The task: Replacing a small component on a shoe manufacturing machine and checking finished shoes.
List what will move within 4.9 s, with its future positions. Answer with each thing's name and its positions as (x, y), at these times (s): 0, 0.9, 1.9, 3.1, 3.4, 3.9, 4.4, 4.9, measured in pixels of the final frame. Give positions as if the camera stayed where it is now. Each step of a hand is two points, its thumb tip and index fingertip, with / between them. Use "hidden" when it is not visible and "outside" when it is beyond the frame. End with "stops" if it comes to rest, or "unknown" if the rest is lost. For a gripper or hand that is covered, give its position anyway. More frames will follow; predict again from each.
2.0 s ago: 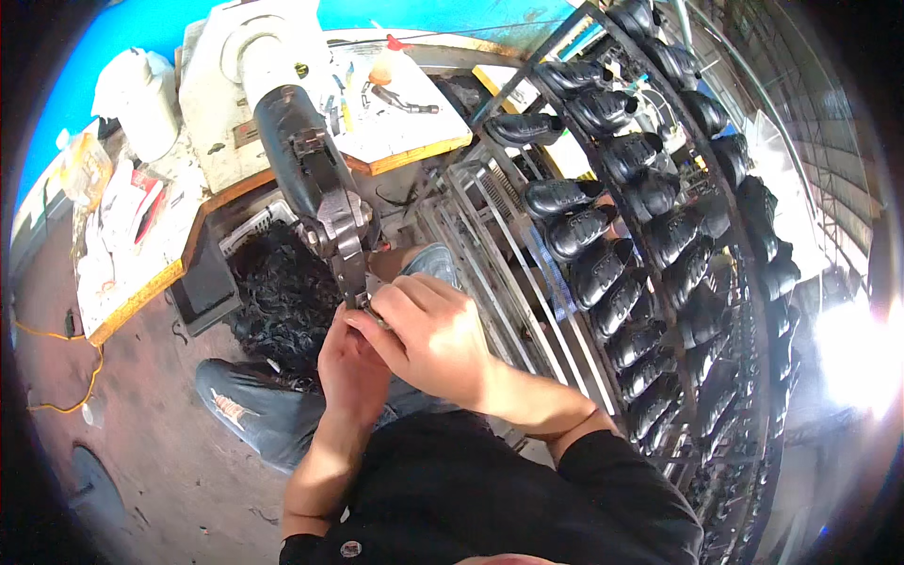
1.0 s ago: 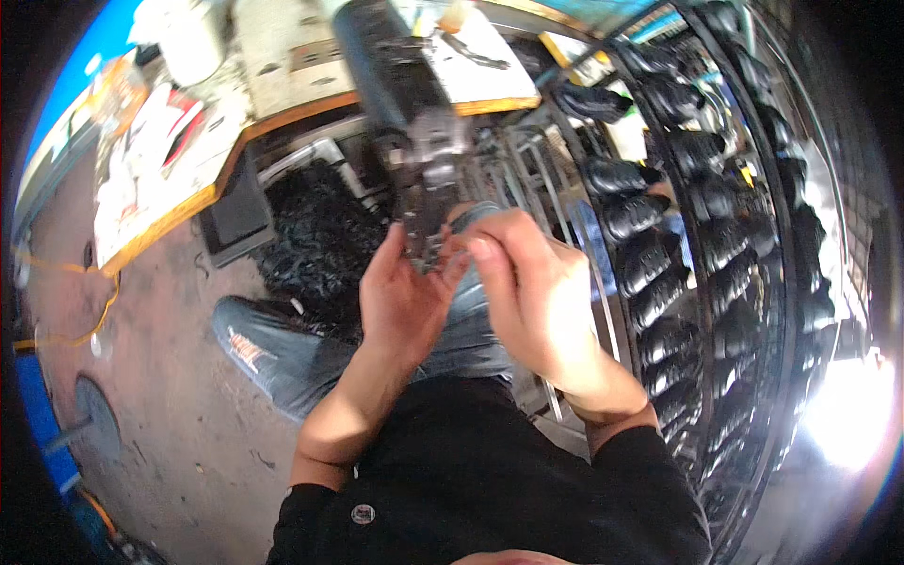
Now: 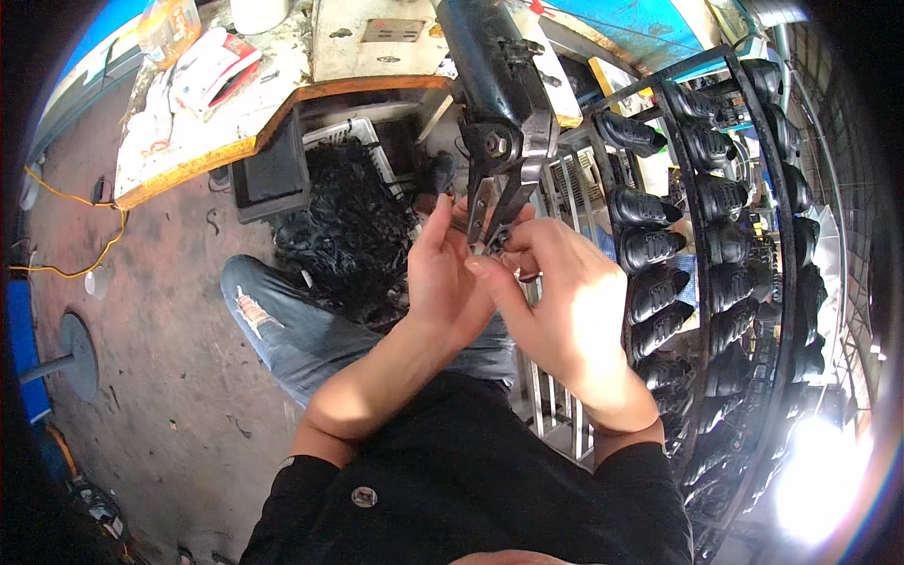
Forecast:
slotted metal trimming blade: (459, 223) hidden hidden (461, 208) stops
left hand: (442, 200)/(493, 192) (440, 197)/(511, 198) (430, 199)/(494, 191) (446, 183)/(524, 177) (434, 182)/(516, 173) (435, 182)/(527, 176) (439, 184)/(529, 185) (442, 180)/(517, 173)
right hand: (493, 260)/(522, 257) (475, 251)/(516, 252) (478, 255)/(515, 243) (495, 245)/(526, 245) (501, 246)/(525, 246) (495, 246)/(520, 245) (488, 250)/(520, 254) (505, 245)/(525, 250)

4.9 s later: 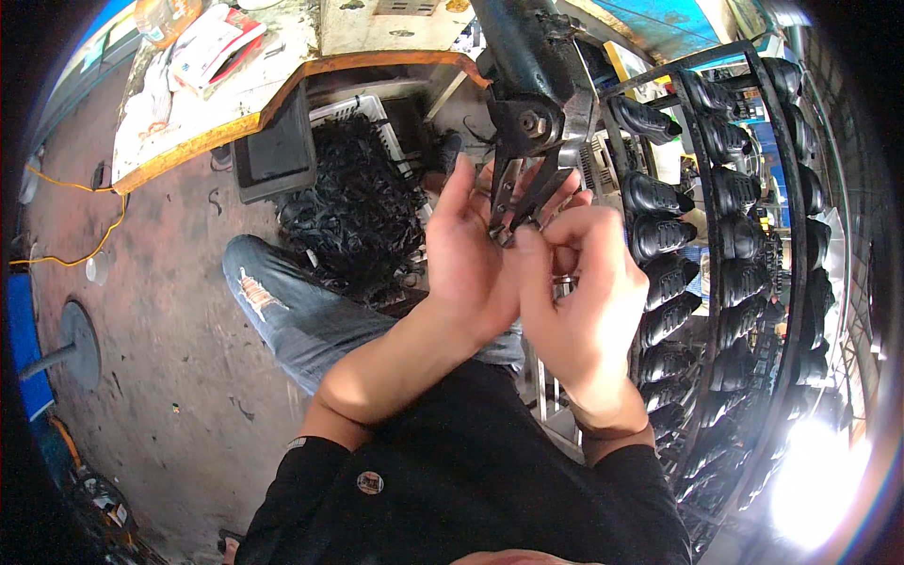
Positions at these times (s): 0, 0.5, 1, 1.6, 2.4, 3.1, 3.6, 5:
left hand: (460, 160)/(541, 155) (465, 158)/(532, 155) (462, 162)/(527, 149) (463, 163)/(532, 151) (461, 164)/(519, 157) (464, 165)/(538, 154) (460, 164)/(532, 150) (455, 168)/(525, 152)

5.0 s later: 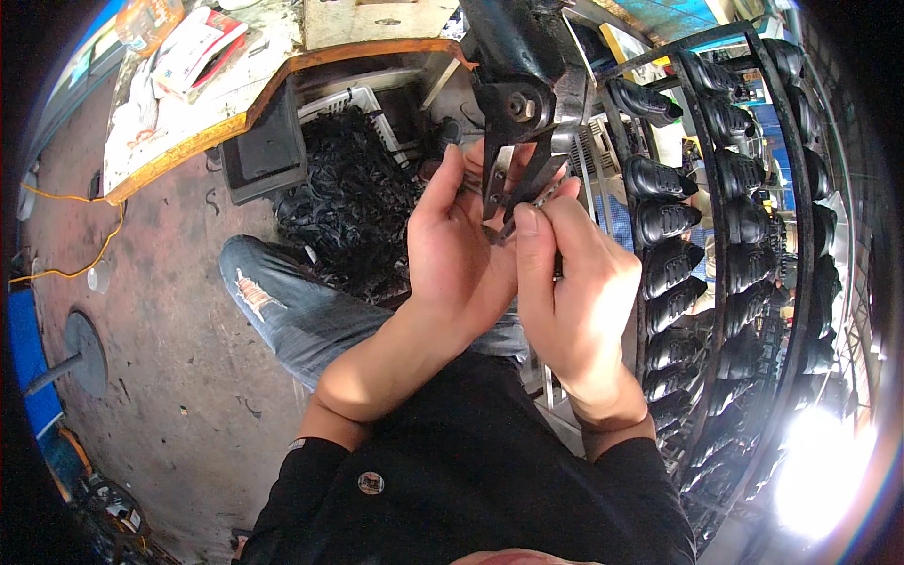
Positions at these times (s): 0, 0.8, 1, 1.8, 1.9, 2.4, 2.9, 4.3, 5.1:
slotted metal trimming blade: (504, 232) (504, 232) (504, 232) (489, 245) (458, 258) (372, 312) (360, 310) hidden (229, 83)
slotted metal trimming blade: (472, 182) (472, 184) (473, 184) (461, 205) (442, 222) (354, 261) (352, 258) (165, 274) (266, 273)
small hex key: hidden (562, 271) (562, 271) (546, 318) (544, 323) hidden hidden hidden hidden
small dark screw: hidden (526, 211) (523, 211) hidden hidden hidden (382, 347) hidden (317, 254)
left hand: (445, 157)/(518, 137) (455, 157)/(538, 146) (452, 156)/(534, 142) (431, 173)/(487, 157) (398, 190)/(433, 182) (302, 243)/(331, 229) (289, 250)/(322, 223) (139, 286)/(142, 205) (221, 318)/(196, 199)
right hand: (513, 222)/(538, 227) (519, 227)/(543, 226) (514, 230)/(542, 224) (511, 290)/(517, 267) (496, 303)/(500, 279) (404, 346)/(394, 333) (394, 340)/(371, 324) (242, 76)/(244, 66) (308, 270)/(301, 253)

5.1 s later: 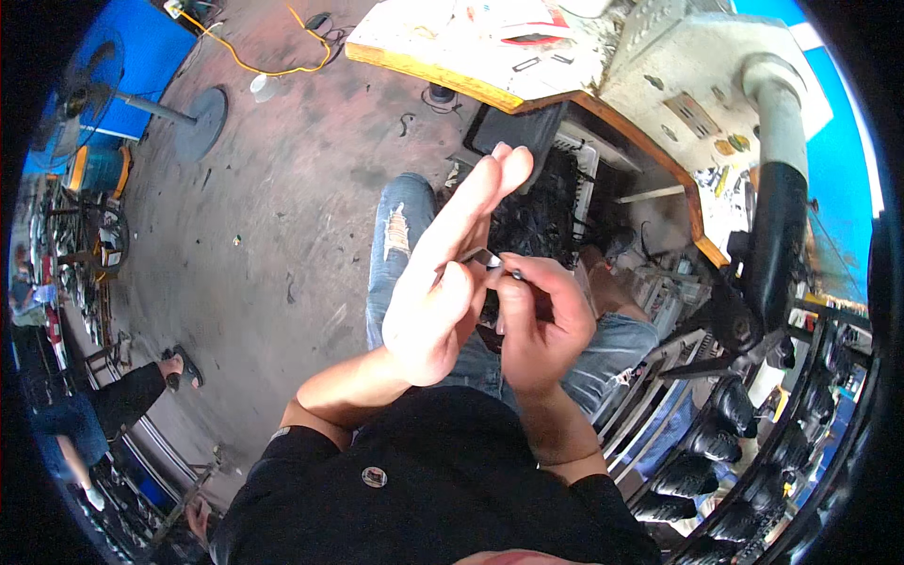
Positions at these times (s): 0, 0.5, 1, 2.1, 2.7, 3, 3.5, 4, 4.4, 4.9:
slotted metal trimming blade: (484, 260) (536, 331) (593, 367) (651, 375) (650, 374) (649, 372) (647, 363) (652, 359) (644, 362) (642, 364)
small dark screw: (517, 274) hidden hidden hidden (673, 379) (672, 380) (675, 370) (672, 398) (667, 382) hidden
left hand: (456, 277)/(489, 154) (529, 352)/(548, 278) (577, 373)/(582, 362) (630, 385)/(626, 391) (630, 379)/(622, 397) (630, 378)/(617, 395) (635, 369)/(622, 389) stops
right hand: (499, 278)/(506, 262) (545, 316)/(542, 310) (605, 372)/(606, 361) (655, 384)/(667, 380) (656, 382)/(670, 385) (657, 379)/(674, 383) (659, 373)/(674, 376) (661, 401)/(691, 389) (657, 390)/(680, 393) (660, 386)/(681, 390)

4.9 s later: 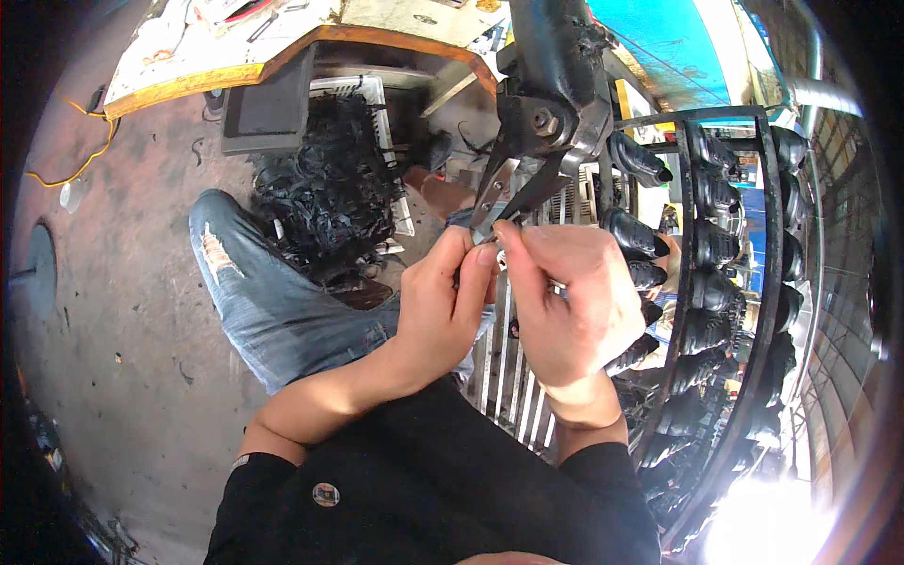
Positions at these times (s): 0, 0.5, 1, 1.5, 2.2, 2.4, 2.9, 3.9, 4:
right hand: (509, 243)/(529, 233) (508, 244)/(533, 239) (501, 222)/(540, 261) (505, 241)/(539, 240) (513, 236)/(540, 258) (512, 246)/(537, 255) (515, 240)/(541, 244) (518, 239)/(539, 254) (518, 241)/(539, 255)

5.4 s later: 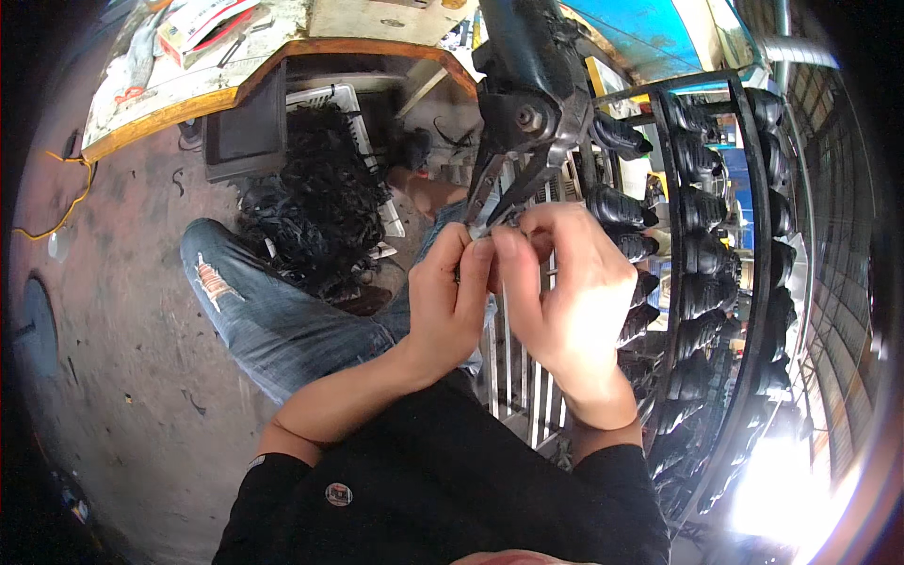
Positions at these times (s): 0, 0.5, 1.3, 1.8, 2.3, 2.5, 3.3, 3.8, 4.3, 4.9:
slotted metal trimming blade: (482, 230) (484, 228) (484, 231) (485, 229) (459, 226) (460, 229) (471, 231) (470, 233) stops
small dark screw: (516, 222) hidden hidden hidden hidden hidden (502, 218) hidden hidden (495, 237)
left hand: (484, 241)/(476, 268) (484, 240)/(480, 268) (486, 240)/(478, 266) (485, 239)/(479, 263) (471, 242)/(477, 264) (467, 236)/(481, 254) (474, 241)/(468, 271) (459, 239)/(471, 262) (419, 264)/(465, 247) (441, 237)/(465, 236)
right hand: (507, 231)/(533, 238) (509, 226)/(532, 239) (519, 224)/(524, 234) (525, 224)/(530, 234) (503, 232)/(523, 239) (501, 233)/(519, 232) (509, 228)/(520, 236) (527, 245)/(524, 258) (447, 315)/(447, 297) (492, 250)/(514, 236)

